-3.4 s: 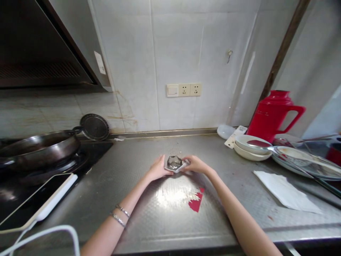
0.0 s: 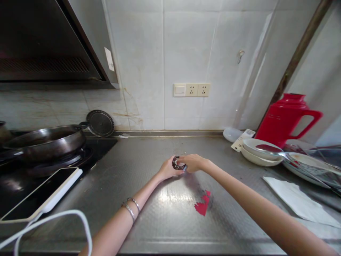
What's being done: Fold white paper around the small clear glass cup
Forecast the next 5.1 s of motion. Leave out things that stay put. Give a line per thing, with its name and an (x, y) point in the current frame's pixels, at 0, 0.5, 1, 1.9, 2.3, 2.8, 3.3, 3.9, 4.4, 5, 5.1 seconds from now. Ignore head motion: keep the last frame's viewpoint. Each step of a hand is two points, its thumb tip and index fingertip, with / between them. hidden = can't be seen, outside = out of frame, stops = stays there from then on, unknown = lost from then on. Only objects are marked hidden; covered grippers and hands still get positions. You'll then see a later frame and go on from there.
left hand: (183, 173)/(180, 159) (183, 173)/(180, 160) (183, 173)/(180, 160) (183, 172)/(179, 160) (183, 173)/(180, 160) (182, 173)/(180, 161) (183, 173)/(180, 160) (183, 173)/(179, 161) (182, 172)/(179, 162) (177, 173)/(181, 161) (174, 169)/(180, 161)
right hand: (187, 169)/(178, 167) (188, 171)/(176, 168) (187, 169)/(177, 170) (188, 170)/(183, 169) (186, 172)/(177, 168) (180, 172)/(178, 173) (191, 166)/(186, 167) (190, 166)/(186, 168) (180, 168)/(180, 170) stops

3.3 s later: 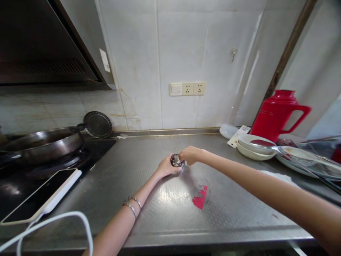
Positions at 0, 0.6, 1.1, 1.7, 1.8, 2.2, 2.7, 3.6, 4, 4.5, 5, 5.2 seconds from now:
small clear glass cup: (176, 161) (177, 160) (175, 160) (175, 159) (174, 159) (172, 157) (168, 157) (169, 158) (170, 159) (173, 157) (170, 157) (168, 155)
small folded white paper: (177, 161) (178, 160) hidden hidden hidden (175, 159) (170, 157) (170, 161) (173, 158) (174, 158) (170, 160) (169, 157)
left hand: (181, 169)/(178, 158) (181, 170)/(177, 158) (180, 169)/(177, 159) (175, 170)/(179, 158) (172, 166)/(178, 158) (164, 147)/(172, 153) (164, 146)/(171, 151) (164, 146)/(175, 148) (168, 146)/(174, 153) (169, 148)/(175, 149) (164, 149)/(172, 153) (162, 149)/(171, 152)
right hand: (188, 163)/(184, 164) (188, 163)/(183, 165) (178, 165)/(178, 167) (176, 167)/(177, 169) (177, 166)/(179, 168) (182, 161)/(182, 163) (180, 160)/(174, 159) (175, 166)/(173, 166) (179, 160)/(181, 162) (182, 167)/(173, 161) (170, 167)/(166, 167) (165, 163)/(166, 165)

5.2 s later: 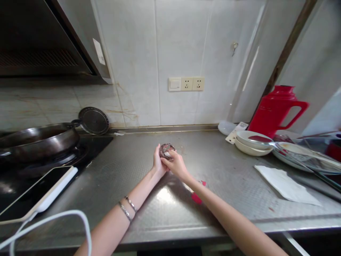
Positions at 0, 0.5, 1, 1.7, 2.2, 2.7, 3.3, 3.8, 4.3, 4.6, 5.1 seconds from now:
small clear glass cup: (167, 151) (169, 152) (168, 153) (168, 153) (169, 152) (165, 156) (168, 155) (169, 150) (166, 160) (166, 152) (166, 152)
small folded white paper: (167, 154) (171, 157) (172, 156) (167, 155) hidden hidden (167, 157) (168, 160) (169, 164) (169, 153) (166, 155)
left hand: (160, 145)/(170, 148) (163, 141)/(172, 146) (166, 145)/(171, 147) (163, 146)/(170, 149) (163, 145)/(171, 146) (163, 145)/(169, 150) (162, 146)/(170, 150) (157, 141)/(168, 144) (167, 147)/(172, 156) (163, 143)/(169, 147) (160, 144)/(166, 148)
right hand: (163, 159)/(164, 161) (177, 160)/(173, 161) (180, 155)/(174, 158) (172, 166)/(165, 163) (171, 160)/(168, 157) (174, 158)/(172, 160) (168, 166)/(165, 166) (172, 159)/(167, 157) (173, 163)/(173, 163) (177, 156)/(175, 157) (165, 161)/(165, 163)

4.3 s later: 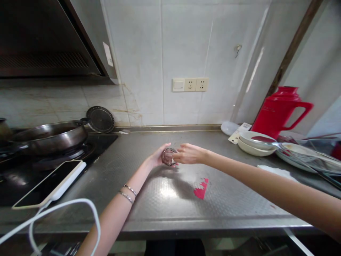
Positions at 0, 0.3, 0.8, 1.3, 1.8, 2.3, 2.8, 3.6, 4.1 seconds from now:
small clear glass cup: (169, 156) (170, 149) (170, 149) (170, 149) (171, 151) (171, 155) (172, 153) (177, 157) (171, 153)
small folded white paper: (173, 160) (173, 150) (170, 151) (179, 143) (171, 141) (169, 149) (172, 150) stops
left hand: (171, 144)/(176, 153) (167, 141)/(173, 144) (164, 141)/(170, 145) (163, 142)/(171, 144) (166, 143)/(176, 148) (168, 146)/(177, 155) (166, 145)/(177, 153) (172, 146)/(183, 158) (166, 145)/(178, 152)
right hand: (177, 159)/(176, 160) (180, 153)/(179, 154) (169, 157)/(169, 159) (180, 142)/(178, 142) (177, 143)/(171, 142) (176, 150)/(169, 152) (182, 153)/(171, 151) (181, 148)/(174, 148) (186, 154)/(173, 153)

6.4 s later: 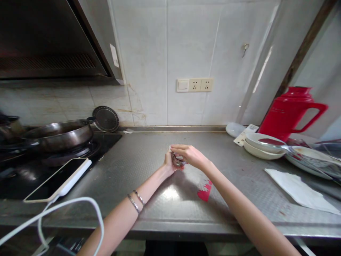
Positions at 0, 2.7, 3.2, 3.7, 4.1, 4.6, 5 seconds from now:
small clear glass cup: (178, 159) hidden (172, 151) (173, 153) (176, 151) stops
small folded white paper: (171, 149) (176, 146) (176, 150) (175, 149) (191, 147) (189, 155) (190, 152)
right hand: (180, 153)/(169, 151) (188, 153)/(174, 149) (188, 155)/(174, 152) (184, 154)/(172, 153) (193, 144)/(187, 144) (183, 151)/(186, 156) (181, 149)/(184, 156)

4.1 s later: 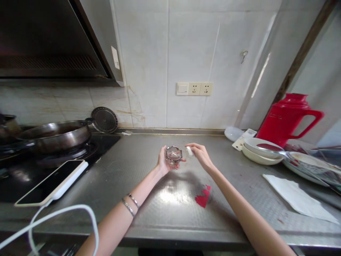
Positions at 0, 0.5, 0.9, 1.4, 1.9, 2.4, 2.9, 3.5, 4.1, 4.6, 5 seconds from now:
small folded white paper: (190, 151) (187, 159) (188, 156) (189, 152) (183, 154) (187, 150) (178, 146) (178, 147) (177, 151) stops
left hand: (167, 146)/(181, 152) (167, 146)/(179, 153) (167, 147)/(181, 154) (182, 165)/(173, 143) (184, 162)/(171, 144) (179, 162)/(172, 146) (180, 166)/(178, 148) (180, 165)/(177, 148) (183, 169)/(180, 151) stops
right hand: (192, 148)/(185, 148) (181, 155)/(184, 161) (179, 153)/(182, 160) (180, 151)/(185, 151) (176, 155)/(179, 152) (190, 150)/(186, 143) (184, 150)/(178, 147) (184, 154)/(177, 149) (184, 158)/(176, 154) (184, 159)/(175, 154) (184, 156)/(177, 152)

